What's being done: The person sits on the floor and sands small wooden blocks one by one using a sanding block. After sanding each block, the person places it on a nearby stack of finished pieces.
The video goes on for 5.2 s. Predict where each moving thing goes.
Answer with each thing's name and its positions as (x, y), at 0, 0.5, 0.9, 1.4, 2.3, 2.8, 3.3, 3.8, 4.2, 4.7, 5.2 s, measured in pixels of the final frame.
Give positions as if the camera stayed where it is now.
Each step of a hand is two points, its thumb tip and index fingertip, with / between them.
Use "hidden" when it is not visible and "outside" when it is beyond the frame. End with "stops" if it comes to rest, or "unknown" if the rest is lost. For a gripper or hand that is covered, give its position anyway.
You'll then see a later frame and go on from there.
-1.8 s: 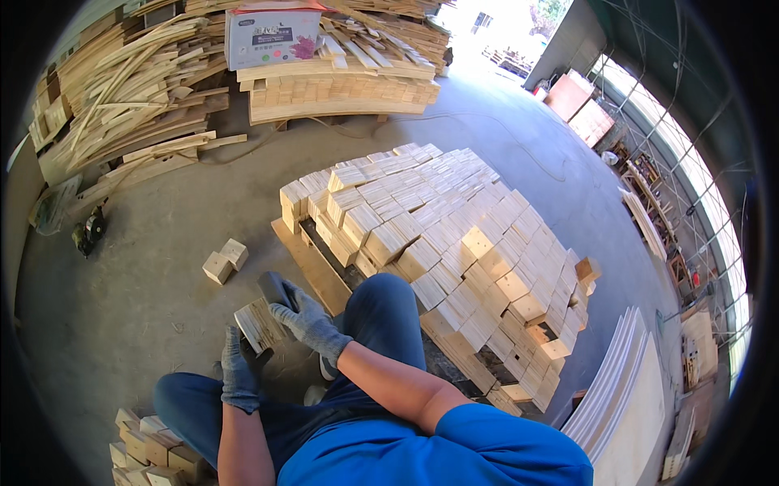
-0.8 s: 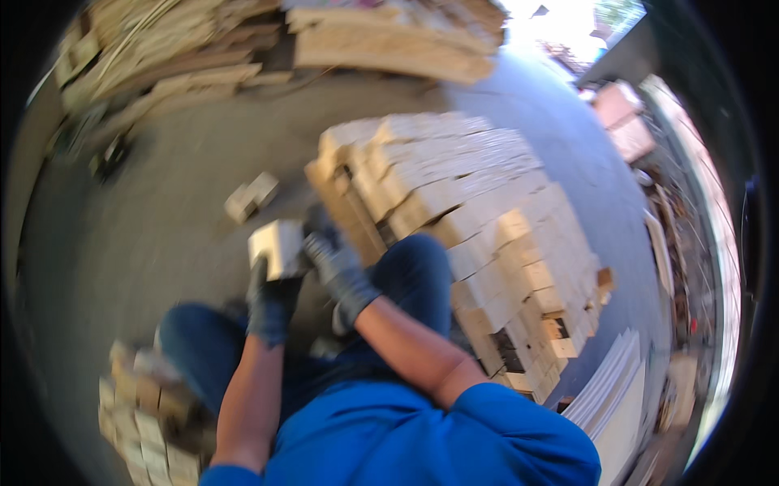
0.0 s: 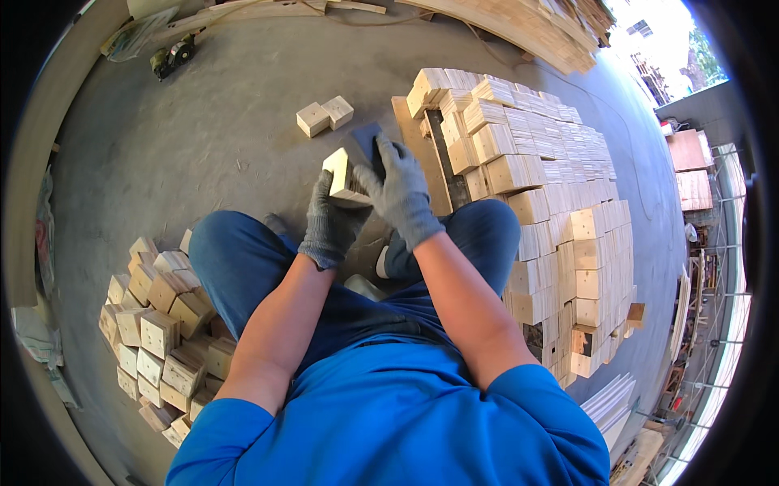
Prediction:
layered wooden block: (347, 175) (340, 173) (340, 174) (351, 179) (344, 175) (348, 177) (368, 189) (351, 186) (352, 193) (361, 198) (352, 196)
dark sanding block: (365, 148) (361, 178) (363, 178) (387, 151) (369, 181) (363, 201) (425, 151) (404, 195) (395, 204) (399, 198) (373, 162)
left hand: (324, 171)/(351, 164) (321, 174)/(350, 170) (319, 175)/(348, 169) (323, 173)/(352, 168) (322, 173)/(352, 169) (323, 174)/(354, 171) (347, 180)/(364, 174) (337, 179)/(344, 171) (345, 184)/(348, 179) (349, 187)/(357, 181) (344, 186)/(358, 183)
right hand: (359, 173)/(384, 138) (358, 202)/(375, 164) (359, 201)/(378, 166) (373, 176)/(395, 145) (367, 209)/(385, 169) (358, 229)/(375, 186) (422, 158)/(434, 144) (406, 199)/(404, 184) (396, 208)/(396, 193) (400, 200)/(402, 186) (378, 177)/(385, 153)

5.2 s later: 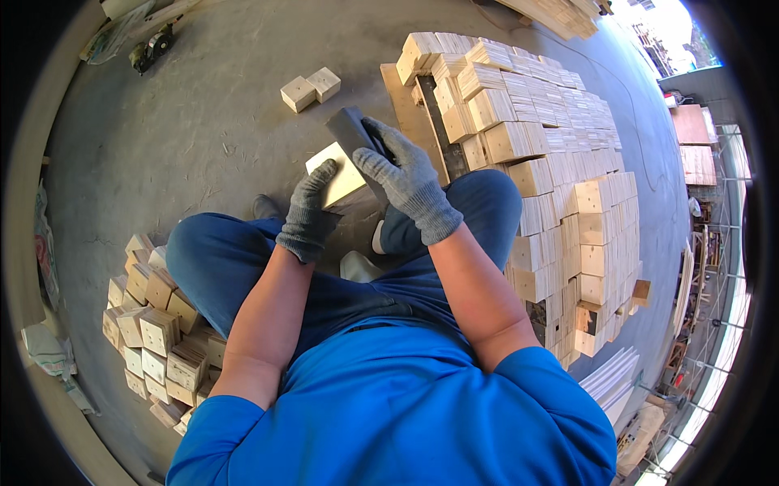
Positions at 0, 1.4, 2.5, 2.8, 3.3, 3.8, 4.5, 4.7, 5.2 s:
layered wooden block: (337, 174) (344, 179) (360, 190) (348, 178) (376, 180) (364, 179) (349, 167) (336, 163) (339, 161)
dark sanding block: (354, 137) (382, 148) (388, 159) (408, 182) (401, 215) (386, 220) (396, 136) (362, 143) (362, 136)
left hand: (327, 165)/(344, 159) (346, 184)/(323, 142) (366, 212)/(318, 136) (358, 185)/(308, 138) (336, 170)/(325, 147) (338, 170)/(351, 162) (315, 159)/(347, 158) stops
right hand: (360, 154)/(369, 126) (383, 156)/(387, 137) (392, 175)/(395, 153) (413, 179)/(410, 169) (403, 182)/(394, 181) (391, 182)/(382, 182) (386, 156)/(412, 127) (358, 172)/(381, 129) (359, 166)/(380, 123)

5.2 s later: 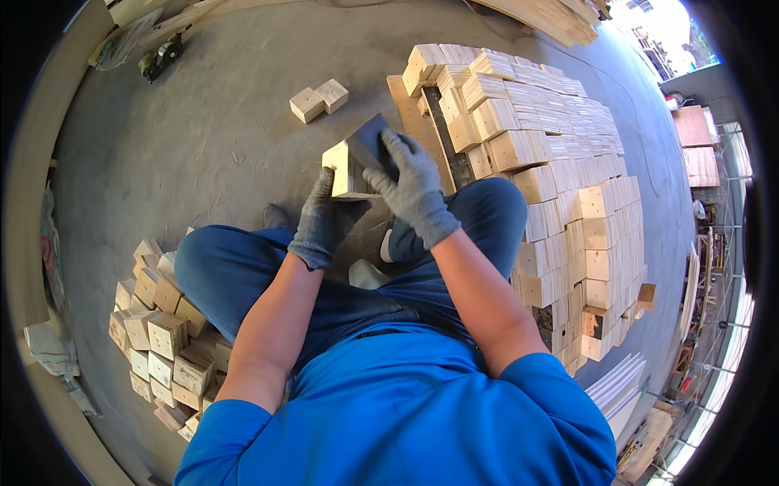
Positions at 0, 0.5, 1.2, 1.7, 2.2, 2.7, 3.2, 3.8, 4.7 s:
layered wooden block: (348, 169) (338, 159) (347, 158) (397, 162) (460, 136) (612, 135) (620, 159) (619, 172) (620, 168)
dark sanding block: (371, 145) (452, 132) (555, 244) (558, 257) stops
left hand: (322, 167)/(353, 164) (305, 166)/(333, 160) (313, 163)/(341, 160) (373, 164)/(384, 154) (429, 153)/(422, 128) (350, 173)/(349, 170) (362, 206)/(354, 197) (381, 211)/(374, 195) (424, 224)/(417, 201)
right hand: (368, 174)/(388, 133) (445, 144)/(469, 128) (541, 254)/(569, 244) (435, 200)/(467, 158) (461, 159)/(485, 127) (594, 142)/(620, 134) (617, 172)/(636, 161) (624, 177)/(631, 175) (553, 185)/(569, 165)

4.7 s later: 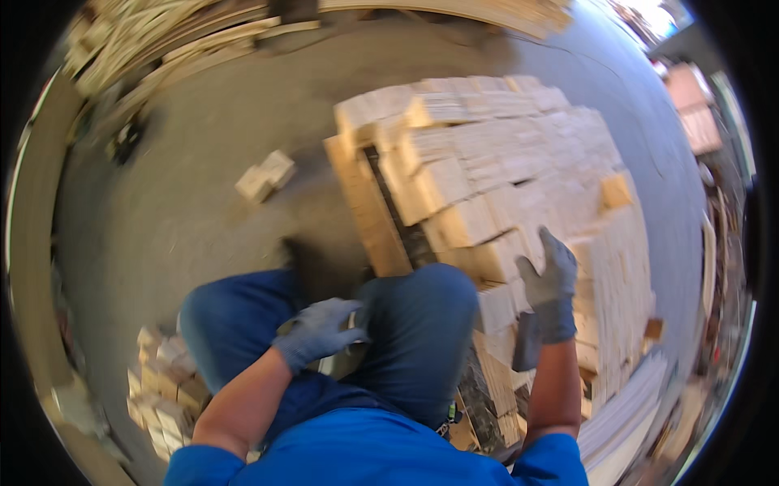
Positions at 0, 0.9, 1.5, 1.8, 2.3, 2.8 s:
dark sanding block: (526, 341) (526, 341) (526, 341) (526, 341) (526, 341) (530, 321)
layered wooden block: (253, 185) (253, 185) (246, 184) (254, 181) (257, 173) (248, 213)
left hand: (361, 335)/(355, 306) (256, 198)/(238, 162) (272, 187)/(262, 156) (278, 193)/(266, 163) (250, 185)/(245, 159) (222, 233)/(251, 206)
right hand: (518, 258)/(539, 228) (338, 255)/(350, 219) (333, 256)/(344, 222) (337, 261)/(345, 226) (421, 248)/(461, 210) (493, 328)/(536, 306)

